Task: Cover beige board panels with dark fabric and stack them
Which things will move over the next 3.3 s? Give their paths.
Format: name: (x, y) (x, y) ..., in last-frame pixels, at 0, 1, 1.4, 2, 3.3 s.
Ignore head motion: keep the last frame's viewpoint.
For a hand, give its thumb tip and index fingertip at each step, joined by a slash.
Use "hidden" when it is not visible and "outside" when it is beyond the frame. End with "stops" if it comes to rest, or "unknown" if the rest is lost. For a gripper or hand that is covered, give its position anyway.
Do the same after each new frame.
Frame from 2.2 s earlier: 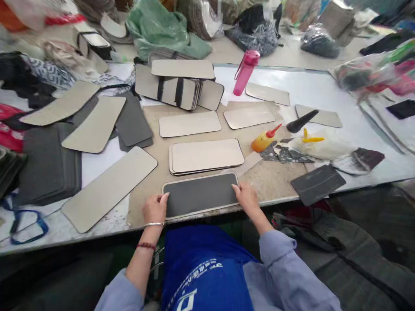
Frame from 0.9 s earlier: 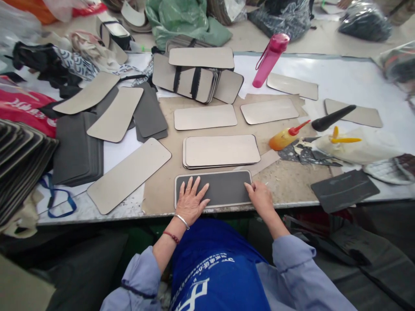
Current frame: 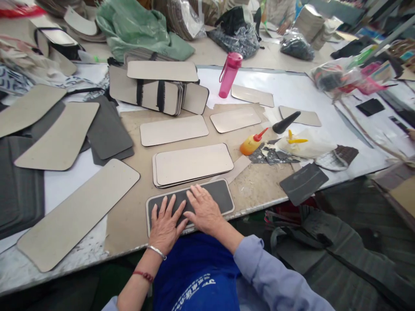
beige panel covered with dark fabric: (190, 206) (190, 206) (190, 206) (191, 210) (220, 181)
left hand: (184, 217)/(185, 202) (183, 213)/(181, 196) (179, 214)/(176, 197) (150, 211)/(148, 210) (112, 156)/(111, 151)
right hand: (185, 213)/(189, 192) (206, 203)/(205, 184) (205, 202)/(204, 184) (230, 190)/(229, 191) (202, 182)/(205, 179)

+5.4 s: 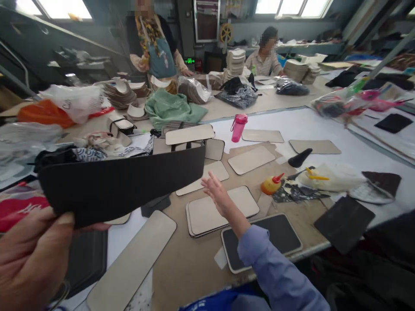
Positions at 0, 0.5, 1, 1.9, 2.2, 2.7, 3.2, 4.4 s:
dark fabric sheet: hidden (221, 223) (223, 207) (221, 209) (222, 208) (222, 208) (220, 209) (217, 210)
right hand: (208, 180)/(205, 175) (255, 218)/(256, 227) (251, 203)/(256, 209) (249, 203)/(255, 210) (251, 204)/(255, 210) (250, 203)/(256, 210) (249, 204)/(253, 205) (248, 204)/(252, 207)

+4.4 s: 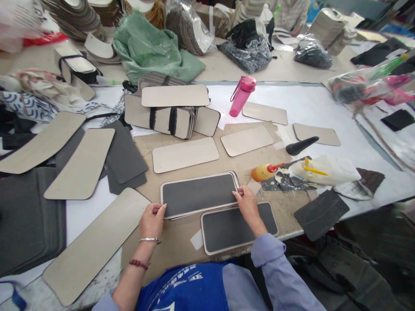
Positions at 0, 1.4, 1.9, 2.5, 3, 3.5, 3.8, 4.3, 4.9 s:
left hand: (165, 204)/(162, 208) (163, 205)/(162, 209) (163, 206)/(161, 209) (160, 206)/(157, 209) (214, 204)/(211, 188) (194, 195)/(188, 179) (190, 193)/(185, 178) (161, 202)/(161, 198) (164, 200)/(163, 198)
right hand: (234, 189)/(237, 192) (233, 189)/(237, 192) (233, 190)/(237, 193) (240, 186)/(241, 186) (212, 186)/(212, 171) (209, 187)/(211, 170) (209, 187)/(212, 169) (243, 190)/(239, 188) (235, 192)/(238, 190)

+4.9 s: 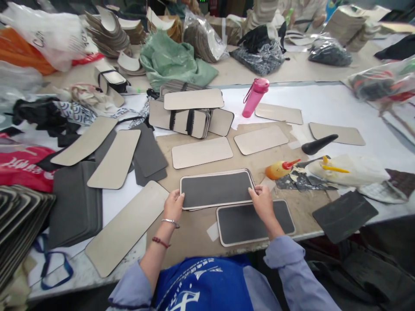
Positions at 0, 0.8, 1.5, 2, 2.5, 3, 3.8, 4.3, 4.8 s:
dark fabric sheet: (217, 189) (255, 227) (247, 220) stops
beige board panel: (217, 190) (255, 228) (247, 220) stops
beige board panel: (202, 152) (202, 152) (202, 152) (202, 152) (202, 152) (203, 154) (218, 184) stops
left hand: (185, 192)/(183, 191) (230, 232)/(222, 232) (202, 231)/(201, 230) (190, 217)/(187, 214) (186, 200)/(186, 197) unknown
right hand: (250, 188)/(254, 187) (297, 230)/(292, 230) (325, 221)/(319, 221) (254, 180)/(253, 177) (248, 178)/(250, 176) (232, 152)/(232, 151) (254, 182)/(256, 186) unknown

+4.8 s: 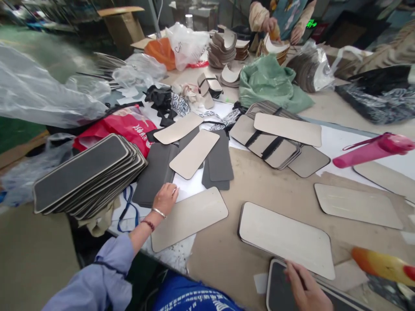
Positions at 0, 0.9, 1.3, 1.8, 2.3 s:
dark fabric sheet: (154, 173) (153, 171) (151, 165) (139, 167) (131, 169)
left hand: (177, 188)/(177, 192) (152, 196)/(150, 194) (136, 191)/(139, 187) (111, 192)/(114, 184) (105, 195)/(114, 183)
right hand: (287, 269)/(284, 264) (221, 224)/(220, 223) (228, 233)/(229, 231) (194, 215)/(190, 216) (144, 190)/(144, 171)

